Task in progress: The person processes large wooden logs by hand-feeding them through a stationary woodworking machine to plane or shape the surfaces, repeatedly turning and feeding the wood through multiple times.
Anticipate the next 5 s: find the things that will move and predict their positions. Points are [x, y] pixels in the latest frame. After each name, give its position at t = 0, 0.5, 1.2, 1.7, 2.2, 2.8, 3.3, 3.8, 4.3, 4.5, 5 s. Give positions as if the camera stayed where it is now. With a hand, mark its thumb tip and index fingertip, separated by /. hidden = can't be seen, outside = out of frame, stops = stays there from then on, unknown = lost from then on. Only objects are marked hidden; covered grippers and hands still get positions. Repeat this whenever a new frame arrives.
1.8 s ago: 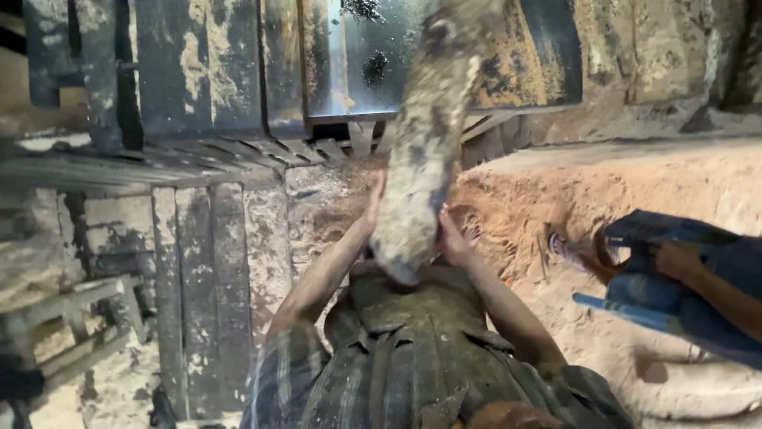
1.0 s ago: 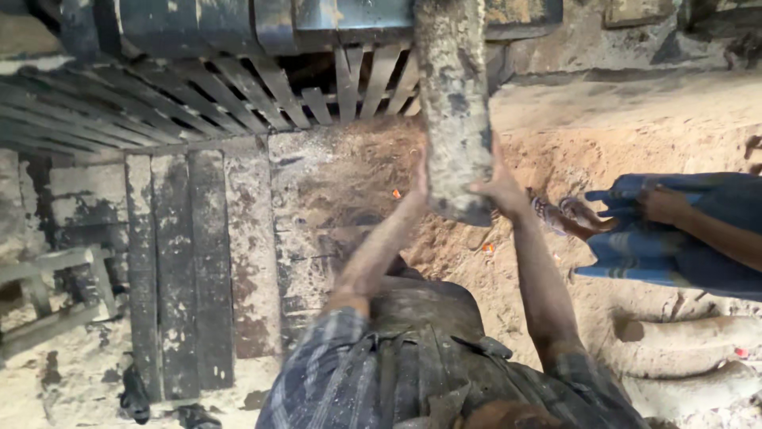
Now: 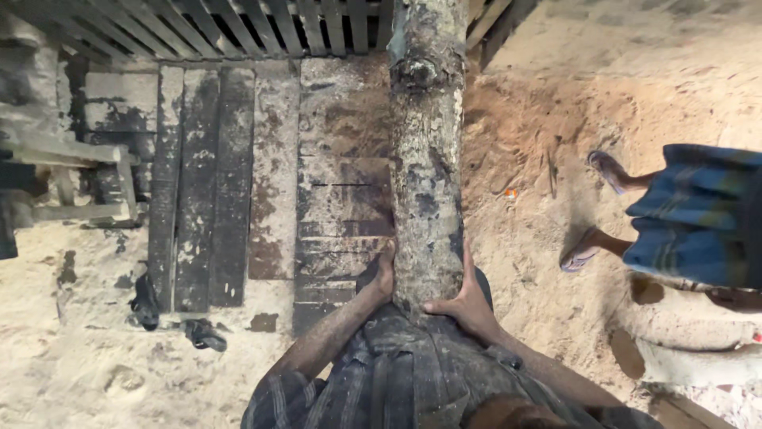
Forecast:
pale knotty log: [427, 157] [420, 143] [416, 148] [423, 129] [424, 69] outside outside outside outside outside outside
left hand: [390, 241]/[427, 240] [385, 227]/[425, 228] [379, 236]/[417, 240] [385, 215]/[422, 216] [383, 160]/[423, 163] [384, 77]/[428, 87] [393, 18]/[424, 26] outside outside outside outside
right hand: [424, 311]/[470, 240] [416, 291]/[463, 226] [411, 300]/[459, 234] [415, 275]/[458, 212] [413, 215]/[459, 151] [415, 134]/[459, 70] [420, 47]/outside outside outside outside outside

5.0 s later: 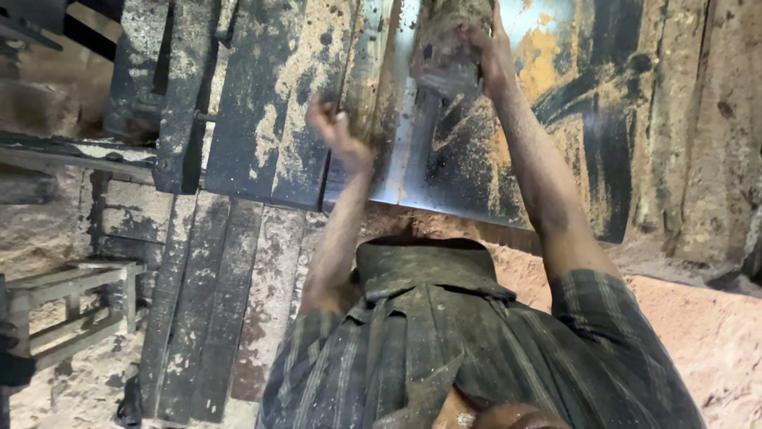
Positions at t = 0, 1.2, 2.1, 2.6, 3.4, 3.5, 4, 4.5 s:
pale knotty log: [452, 45] [523, 40] [498, 261] [446, 374] outside outside [415, 420] [419, 384]
left hand: [340, 115]/[321, 94] [348, 149]/[318, 133] [507, 321]/[482, 288] [405, 425]/[426, 425] outside outside outside outside
right hand: [467, 31]/outside [539, 220]/[539, 212] [514, 334]/[501, 299] outside/[480, 408] outside outside outside outside

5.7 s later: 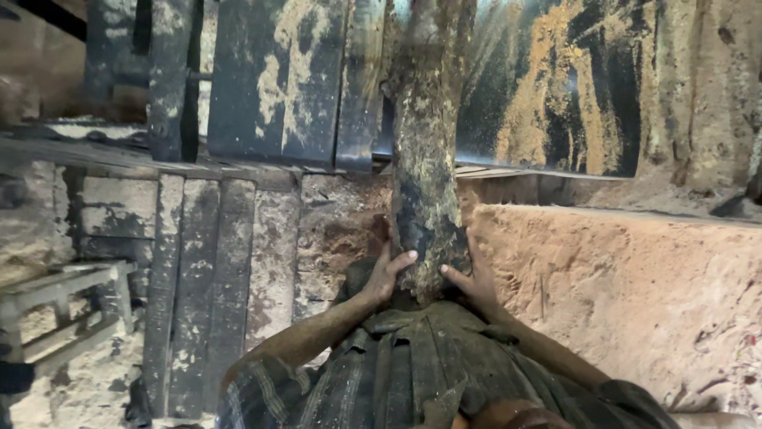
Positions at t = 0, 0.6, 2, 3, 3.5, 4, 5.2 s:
pale knotty log: [429, 149] [441, 76] outside [437, 176] [393, 297] [377, 283] [380, 192]
left hand: [413, 251]/[414, 235] [427, 131]/[420, 120] [418, 71]/[393, 44] [423, 249]/[410, 221] [368, 391]/[368, 349] [354, 387]/[352, 343] [375, 329]/[344, 270]
right hand: [445, 269]/[467, 230] [456, 151]/[484, 116] outside [443, 214]/[455, 179] [386, 362]/[399, 323] [371, 353]/[398, 300] [377, 254]/[401, 211]

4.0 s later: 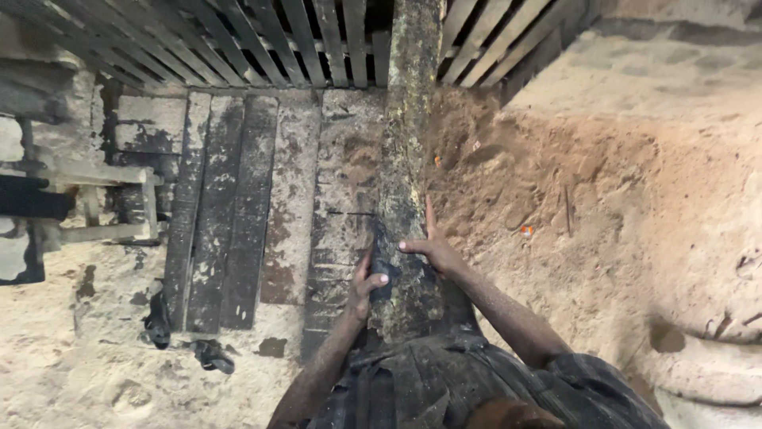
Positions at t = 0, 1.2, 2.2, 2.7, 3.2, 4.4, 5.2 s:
pale knotty log: [407, 169] [411, 56] outside outside hidden hidden hidden
left hand: [383, 279]/[380, 242] [406, 210]/[371, 151] outside outside [522, 9]/outside outside outside
right hand: [401, 248]/[430, 197] [408, 133]/[435, 92] [447, 8]/outside outside outside outside outside

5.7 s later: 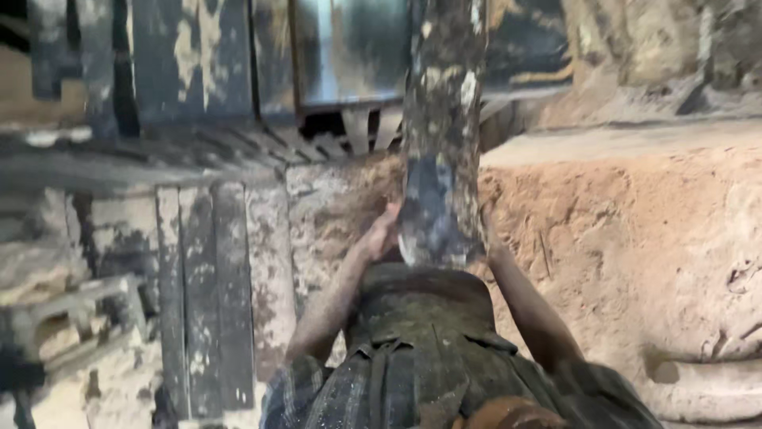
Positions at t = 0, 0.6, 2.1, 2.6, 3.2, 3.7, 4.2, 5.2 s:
thick dark mottled log: [443, 133] [395, 213] [367, 251] [355, 230] [342, 189] [342, 151] [357, 119] [342, 49]
left hand: [394, 204]/[412, 205] [366, 273]/[381, 260] [354, 398]/[355, 322] [341, 371]/[343, 302] [327, 327]/[336, 268] [332, 282]/[337, 231] [345, 253]/[344, 205] [333, 158]/[334, 125]
right hand: [481, 209]/[464, 205] [426, 342]/[440, 285] [401, 389]/[422, 322] [389, 362]/[406, 300] [380, 314]/[397, 258] [375, 270]/[388, 221] [398, 240]/[410, 197] [387, 139]/[396, 99]

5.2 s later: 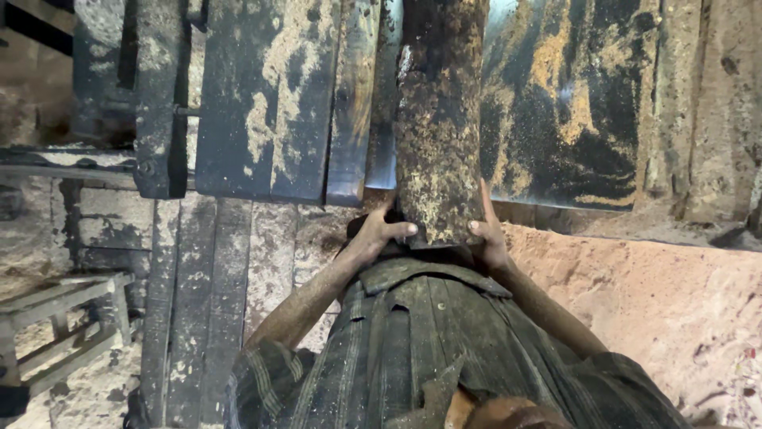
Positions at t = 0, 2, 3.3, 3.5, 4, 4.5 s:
thick dark mottled log: [439, 124] [470, 3] [526, 146] [503, 172] [450, 278] [437, 310]
left hand: [414, 231]/[408, 190] [319, 139]/[288, 122] [471, 209]/[460, 194] [465, 204]/[487, 221] [389, 335]/[407, 334] outside/[407, 409]
right hand: [474, 224]/[477, 178] outside [583, 206]/[565, 183] [522, 213]/[521, 190] [453, 374]/[484, 327] outside/[472, 403]

